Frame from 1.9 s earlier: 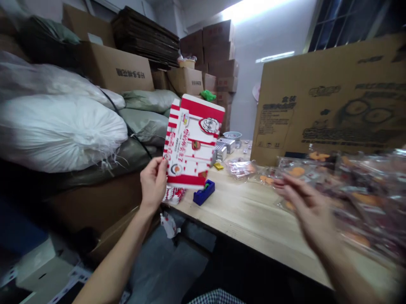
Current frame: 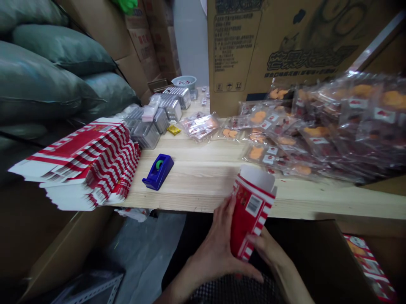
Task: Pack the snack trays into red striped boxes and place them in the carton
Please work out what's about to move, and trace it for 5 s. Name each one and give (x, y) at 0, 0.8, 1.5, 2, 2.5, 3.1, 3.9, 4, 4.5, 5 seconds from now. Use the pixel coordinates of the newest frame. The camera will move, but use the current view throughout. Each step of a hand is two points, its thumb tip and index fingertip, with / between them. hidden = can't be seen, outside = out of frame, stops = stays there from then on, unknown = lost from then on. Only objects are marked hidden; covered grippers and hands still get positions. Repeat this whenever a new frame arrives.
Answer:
red striped box: (250, 215) (223, 215) (228, 215) (228, 216) (232, 214) (230, 214) (233, 228) (237, 224) (237, 227) (242, 228)
left hand: (258, 279)/(233, 198) (213, 198)/(203, 183) (221, 203)/(219, 192) (237, 219)/(223, 190) (231, 211)/(223, 192) (234, 212)/(230, 201) (228, 214)/(220, 196) (234, 221)/(218, 194) (230, 216)/(225, 202) (244, 230)/(229, 198)
right hand: (245, 235)/(236, 209) (228, 212)/(235, 189) (228, 215)/(248, 190) (241, 216)/(248, 194) (240, 214)/(258, 192) (235, 221)/(253, 193) (240, 212)/(243, 205) (243, 209)/(247, 202) (249, 211)/(248, 202) (247, 206)/(246, 198)

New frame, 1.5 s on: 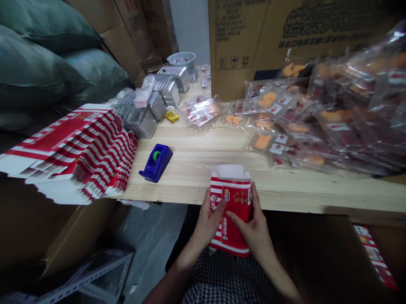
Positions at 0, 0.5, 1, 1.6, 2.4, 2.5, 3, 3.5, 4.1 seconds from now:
red striped box: (230, 211) (231, 213) (235, 211) (233, 211) (236, 225) (240, 221) (241, 224) (245, 225) (242, 219)
left hand: (223, 199)/(221, 186) (241, 218)/(225, 184) (234, 208)/(225, 187) (237, 209)/(233, 196) (231, 211)/(222, 190) (237, 218)/(220, 188) (232, 212)/(228, 196) (249, 228)/(232, 192) (233, 209)/(227, 195)
right hand: (231, 211)/(253, 185) (246, 213)/(253, 189) (244, 211)/(265, 187) (239, 218)/(259, 189) (244, 209)/(247, 200) (247, 205)/(251, 197) (254, 208)/(253, 197) (252, 202)/(250, 192) (252, 214)/(248, 202)

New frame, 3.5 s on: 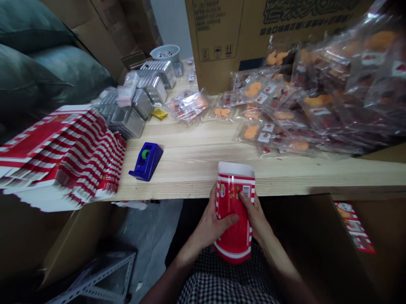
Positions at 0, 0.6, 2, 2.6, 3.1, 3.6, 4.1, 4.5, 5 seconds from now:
red striped box: (235, 213) (232, 207) (226, 204) (223, 211) (225, 211) (221, 217) (219, 215) (220, 216) (221, 219)
left hand: (237, 215)/(221, 183) (222, 199)/(217, 186) (218, 201)/(215, 188) (214, 200)/(212, 192) (204, 196)/(199, 181) (202, 196)/(203, 188) (200, 193)/(205, 193) (203, 187)/(197, 171) (206, 190)/(211, 189)
right hand: (240, 190)/(239, 181) (240, 201)/(237, 191) (242, 209)/(238, 194) (242, 204)/(240, 184) (244, 196)/(241, 180) (241, 193)/(236, 189) (235, 191)/(233, 193) (235, 188)/(239, 171) (236, 190)/(235, 192)

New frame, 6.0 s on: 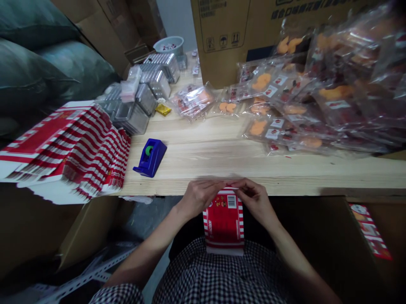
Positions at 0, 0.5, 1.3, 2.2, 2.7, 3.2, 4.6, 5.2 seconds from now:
red striped box: (223, 219) (224, 221) (222, 218) (223, 221) (222, 222) (224, 223) (219, 219) (208, 222)
left hand: (218, 191)/(228, 184) (219, 195)/(228, 186) (224, 188)/(227, 188) (223, 196)/(237, 189) (205, 193)/(209, 187) (206, 201)/(211, 193) (148, 172)/(141, 168) (132, 171)/(135, 177)
right hand: (235, 189)/(234, 189) (239, 192)/(238, 192) (241, 192)/(233, 181) (239, 191)/(232, 186) (242, 193)/(237, 188) (244, 193)/(238, 189) (245, 208)/(240, 199) (232, 209)/(225, 202)

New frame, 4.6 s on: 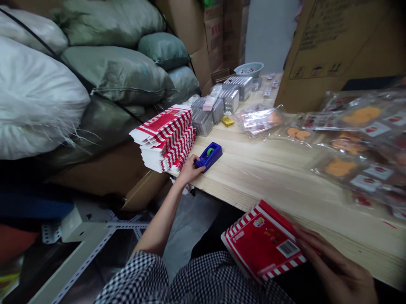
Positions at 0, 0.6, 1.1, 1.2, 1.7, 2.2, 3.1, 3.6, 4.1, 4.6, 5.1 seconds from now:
red striped box: (263, 242) (251, 238) (256, 238) (258, 240) (256, 233) (276, 225) (294, 186) (273, 197) (282, 193) (283, 192) (289, 195)
snack tray in clear wrapper: (261, 120) (261, 120) (261, 120) (261, 120) (261, 120) (261, 120) (261, 120) (261, 120) (261, 119) (262, 118) (288, 144)
left hand: (206, 167)/(201, 162) (198, 162)/(196, 167) (248, 210)/(250, 203) (264, 220)/(254, 197) (262, 216)/(243, 189) (253, 216)/(251, 200) (264, 194)/(275, 183) (257, 139)/(262, 125) unknown
right hand: (303, 250)/(297, 236) (286, 240)/(279, 229) (277, 235)/(268, 225) (276, 236)/(267, 225) (274, 235)/(261, 215) (323, 231)/(316, 217) (364, 237)/(360, 216) (282, 209)/(283, 193) (289, 205)/(292, 189) (295, 207)/(295, 193) (348, 185)/(344, 169)

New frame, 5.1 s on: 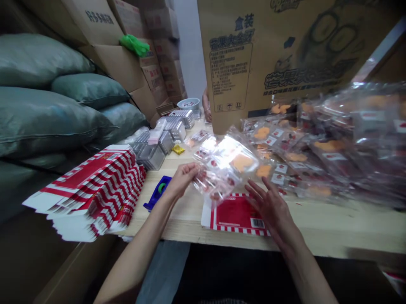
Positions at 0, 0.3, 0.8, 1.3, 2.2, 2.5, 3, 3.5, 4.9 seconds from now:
red striped box: (236, 215) (236, 213) (235, 211) (239, 215) (239, 218) (240, 218) (239, 218) (243, 218) (232, 199)
snack tray in clear wrapper: (225, 165) (231, 208) (173, 217) (188, 224) (201, 219) (200, 216) (210, 216) hidden (232, 187)
left hand: (202, 164)/(203, 172) (199, 210)/(209, 200) (164, 220)/(161, 214) (182, 226)/(181, 221) (196, 220)/(195, 220) (186, 210)/(186, 211) (213, 214)/(215, 218) (216, 214)/(220, 208) (217, 198)/(220, 189)
right hand: (265, 192)/(261, 178) (251, 199)/(251, 186) (230, 230)/(220, 190) (232, 231)/(220, 194) (232, 236)/(218, 199) (231, 234)/(220, 197) (231, 234)/(220, 197) (234, 225)/(228, 189) (251, 199)/(244, 198)

